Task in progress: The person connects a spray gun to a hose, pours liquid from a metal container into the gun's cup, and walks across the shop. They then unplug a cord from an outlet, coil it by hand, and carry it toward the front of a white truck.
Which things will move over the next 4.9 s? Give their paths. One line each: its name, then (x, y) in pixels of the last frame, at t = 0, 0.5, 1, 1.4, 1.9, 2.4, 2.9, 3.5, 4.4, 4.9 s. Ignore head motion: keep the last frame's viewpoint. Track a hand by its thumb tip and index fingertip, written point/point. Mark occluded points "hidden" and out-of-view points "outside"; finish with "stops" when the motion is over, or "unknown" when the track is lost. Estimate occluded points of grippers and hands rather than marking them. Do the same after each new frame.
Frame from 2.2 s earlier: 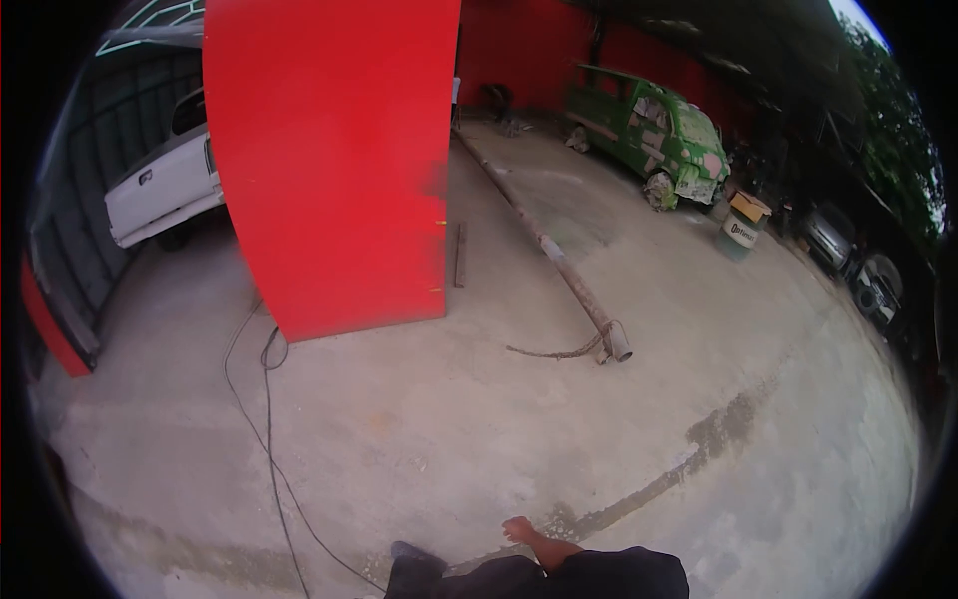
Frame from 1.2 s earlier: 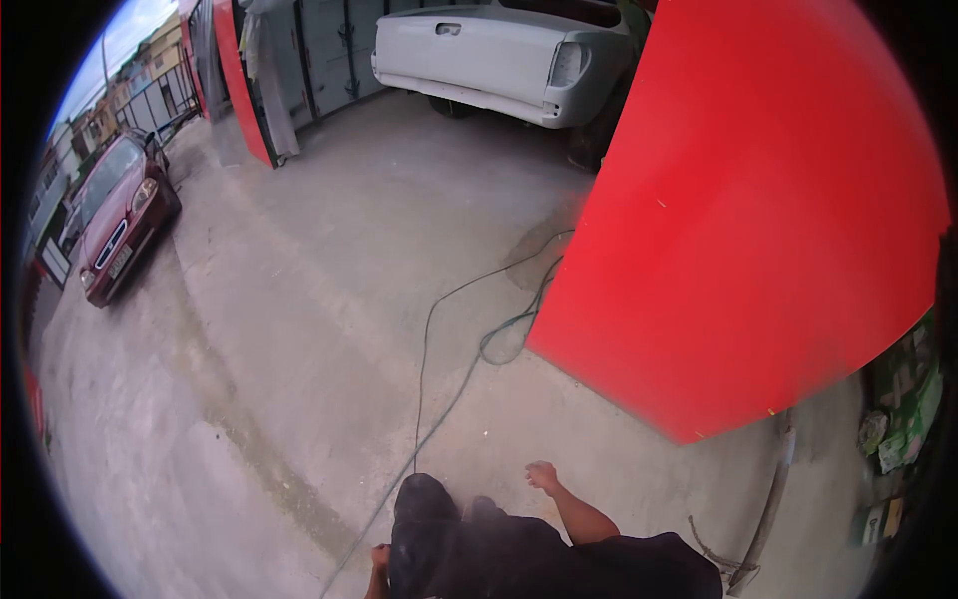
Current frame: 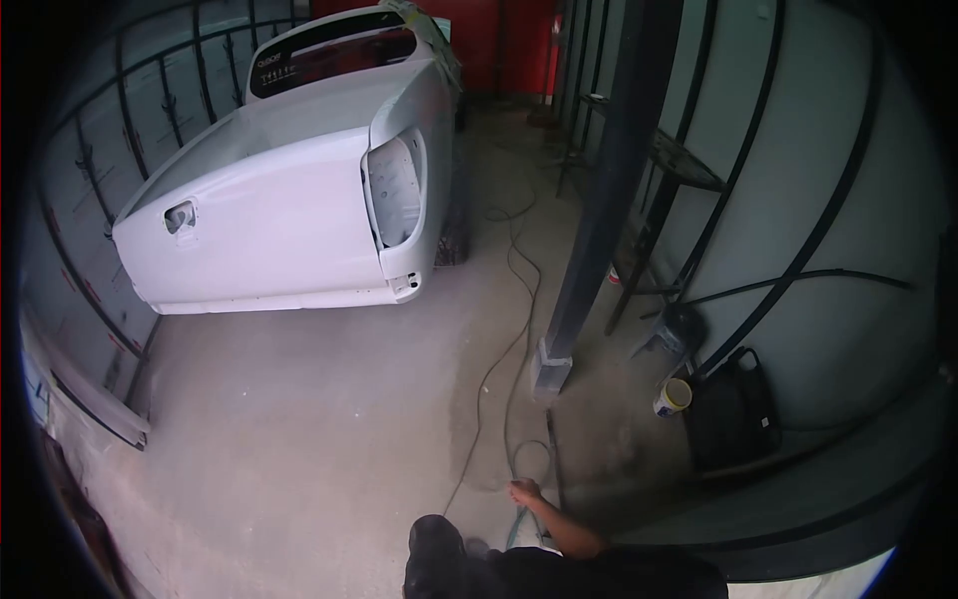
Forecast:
left hand: (410, 574)/(416, 572) (403, 406)/(407, 408) (444, 264)/(446, 269) (464, 226)/(466, 231) (480, 173)/(482, 177) (492, 152)/(493, 155) (495, 120)/(496, 122) (500, 113)/(500, 116) (498, 84)/(499, 86) (499, 96)/(499, 98)
right hand: (507, 483)/(508, 488) (491, 360)/(495, 364) (503, 263)/(504, 268) (510, 215)/(510, 220) (551, 180)/(550, 183) (548, 150)/(547, 154) (543, 130)/(542, 133) (538, 116)/(538, 118) (527, 102)/(527, 104) (525, 87)/(525, 88)

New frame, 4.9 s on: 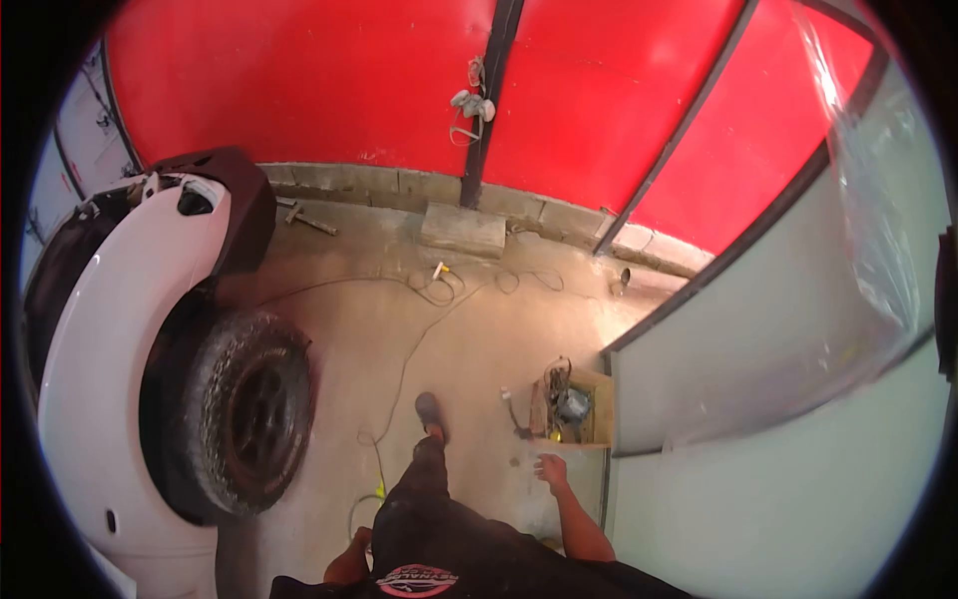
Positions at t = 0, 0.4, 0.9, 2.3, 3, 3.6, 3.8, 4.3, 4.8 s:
black power cord: (352, 280) (352, 280) (352, 280) (456, 266) (449, 254) (442, 244) (448, 241) (418, 281) (426, 285)
white extension outlet: (439, 271) (439, 271) (439, 271) (458, 284) (449, 260) (442, 242) (442, 242) (442, 242) (442, 252)
yellow plug with cable: (446, 270) (446, 270) (446, 270) (467, 290) (462, 264) (459, 245) stops
left hand: (382, 528)/(380, 533) (413, 291)/(416, 296) (453, 264)/(437, 259) (457, 213)/(451, 230) (424, 198)/(421, 203) (451, 186)/(451, 190) (459, 191)/(457, 193) (436, 235)/(433, 243) (440, 251)/(437, 257)
right hand: (542, 456)/(538, 456) (539, 369)/(534, 374) (488, 265)/(489, 270) (457, 229)/(457, 231) (454, 212)/(449, 218) (445, 218)/(444, 219) (455, 217)/(449, 214) (476, 243)/(477, 246) (460, 253)/(462, 250)

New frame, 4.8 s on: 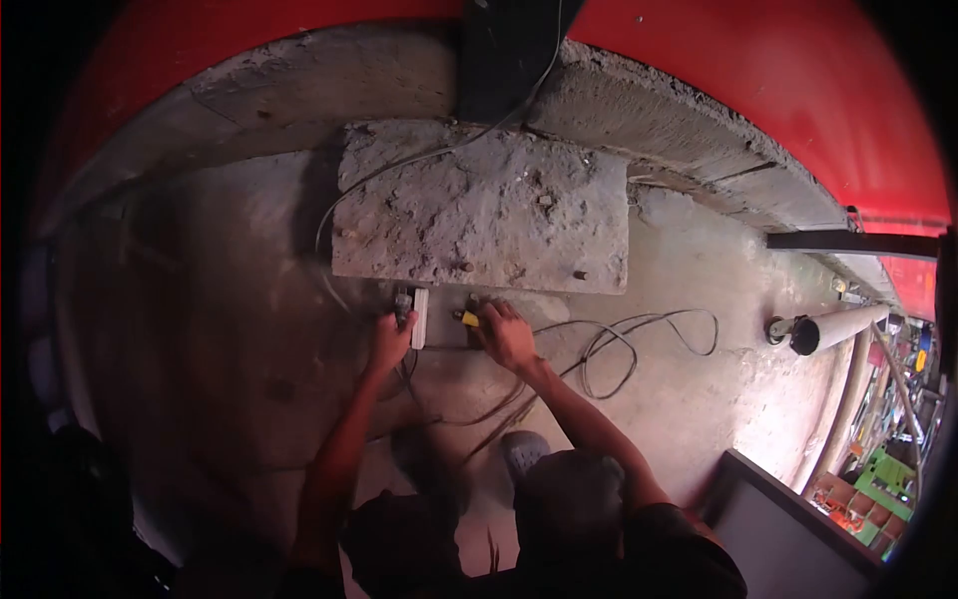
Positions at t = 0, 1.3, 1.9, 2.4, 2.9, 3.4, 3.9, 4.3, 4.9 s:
black power cord: (403, 311) (401, 334) (369, 319) hidden hidden hidden hidden hidden hidden
white extension outlet: (419, 319) (433, 332) (458, 225) hidden hidden hidden hidden hidden hidden
yellow plug with cable: (470, 319) (451, 338) (484, 234) hidden hidden hidden hidden hidden hidden
left hand: (413, 311)/(408, 323) (420, 332)/(420, 328) (383, 326)/(403, 323) outside unknown
right hand: (480, 327)/(484, 314) (454, 346)/(455, 331) (494, 249)/(498, 224) unknown

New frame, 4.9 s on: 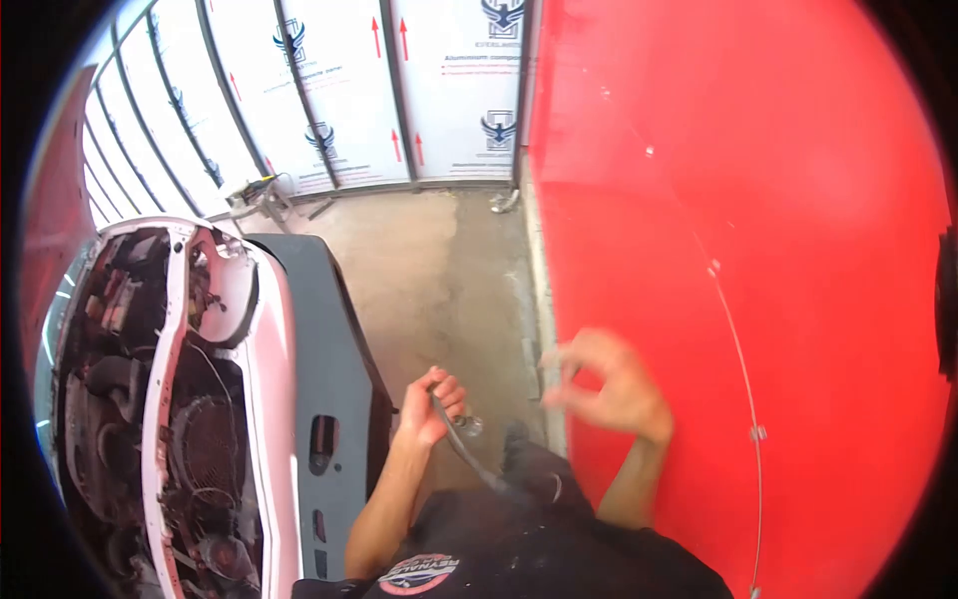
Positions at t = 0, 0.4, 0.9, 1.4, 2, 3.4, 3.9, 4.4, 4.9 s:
black power cord: (457, 434) (437, 214) (388, 117) (337, 96) (298, 109) (370, 152) (339, 189) (273, 185) (238, 170)
left hand: (438, 369)/(439, 382) (449, 213)/(456, 225) (395, 113)/(402, 124) (338, 92)/(345, 99) (304, 48)/(310, 56) (414, 149)/(407, 150) (311, 185)/(313, 185) (280, 195)/(282, 185) (229, 187)/(232, 184)
right hand: (554, 391)/(557, 378) (538, 75)/(528, 71) (415, 11)/(411, 14) (374, 7)/(372, 11) (286, 156)/(287, 155) (262, 178)/(263, 180) (293, 191)/(298, 202) (241, 185)/(240, 185) (247, 152)/(251, 154)

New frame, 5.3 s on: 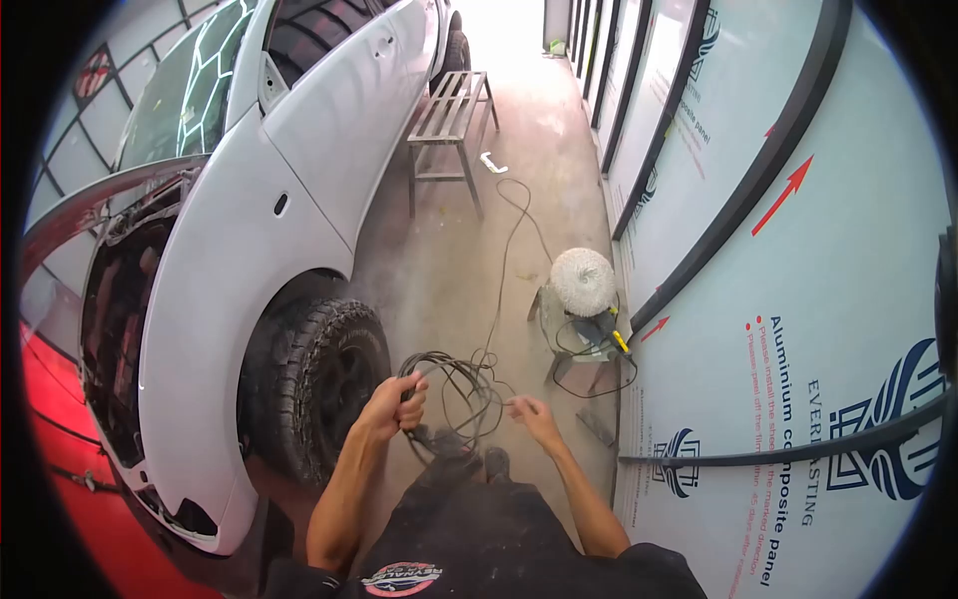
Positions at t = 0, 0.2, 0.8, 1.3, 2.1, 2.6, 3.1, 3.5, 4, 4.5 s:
black power cord: (446, 397) (401, 402) (349, 409) (403, 388) (362, 387) (381, 433) (334, 431) (290, 439) (302, 420) (343, 462)
left hand: (417, 372)/(418, 391) (388, 406)/(380, 431) (324, 374)/(348, 396) (387, 353)/(382, 364) (306, 396)/(314, 394) (355, 416)/(367, 415) (301, 415)/(314, 414) (279, 432)/(295, 431) (299, 436)/(314, 438) (322, 465)/(330, 472)
right hand: (517, 400)/(507, 404) (492, 373)/(470, 392) (385, 371)/(384, 373) (449, 413)/(443, 413) (440, 314)/(432, 326) (427, 356)/(420, 371) (432, 390)/(431, 391) (433, 409)/(434, 400) (375, 433)/(387, 430) (409, 353)/(391, 347)

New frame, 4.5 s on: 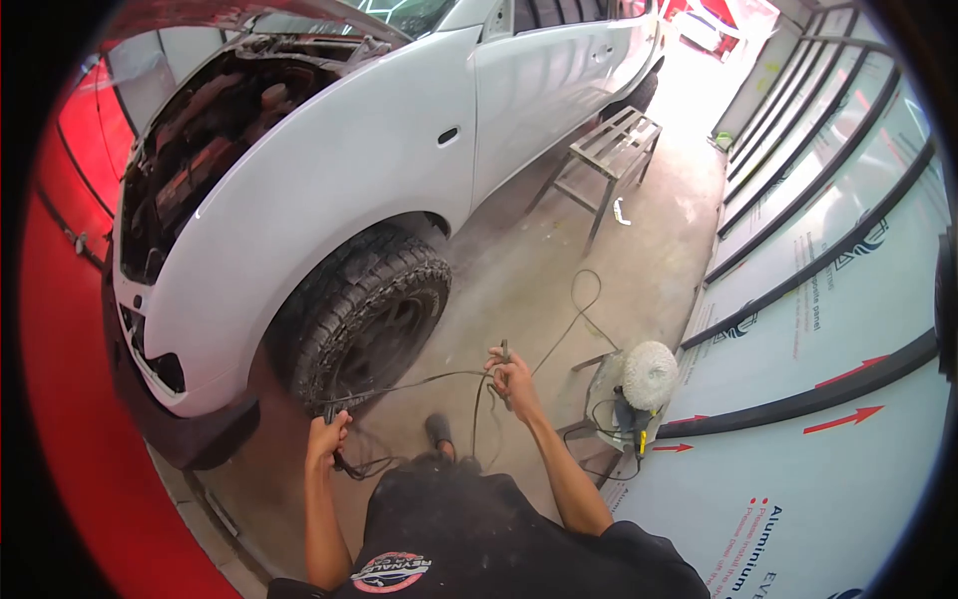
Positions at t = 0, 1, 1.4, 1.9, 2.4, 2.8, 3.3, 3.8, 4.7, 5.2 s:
black power cord: (374, 427) (445, 422) (547, 326) (699, 363) (716, 434) (732, 431) (729, 492) (650, 471) outside outside
left hand: (345, 413)/(348, 423) (440, 383)/(430, 396) (383, 393)/(389, 407) (403, 363)/(414, 369) (405, 337)/(408, 349) (445, 307)/(456, 317) (423, 401)/(403, 406) (448, 439)/(445, 435) outside/(341, 598) outside
right hand: (505, 368)/(492, 352) (455, 415)/(461, 404) (605, 334)/(606, 335) (785, 383)/(771, 418) (821, 422)/(799, 449) (829, 436)/(806, 463) (815, 473)/(792, 494) (637, 451)/(630, 465) outside/(308, 588) (375, 526)/(388, 529)

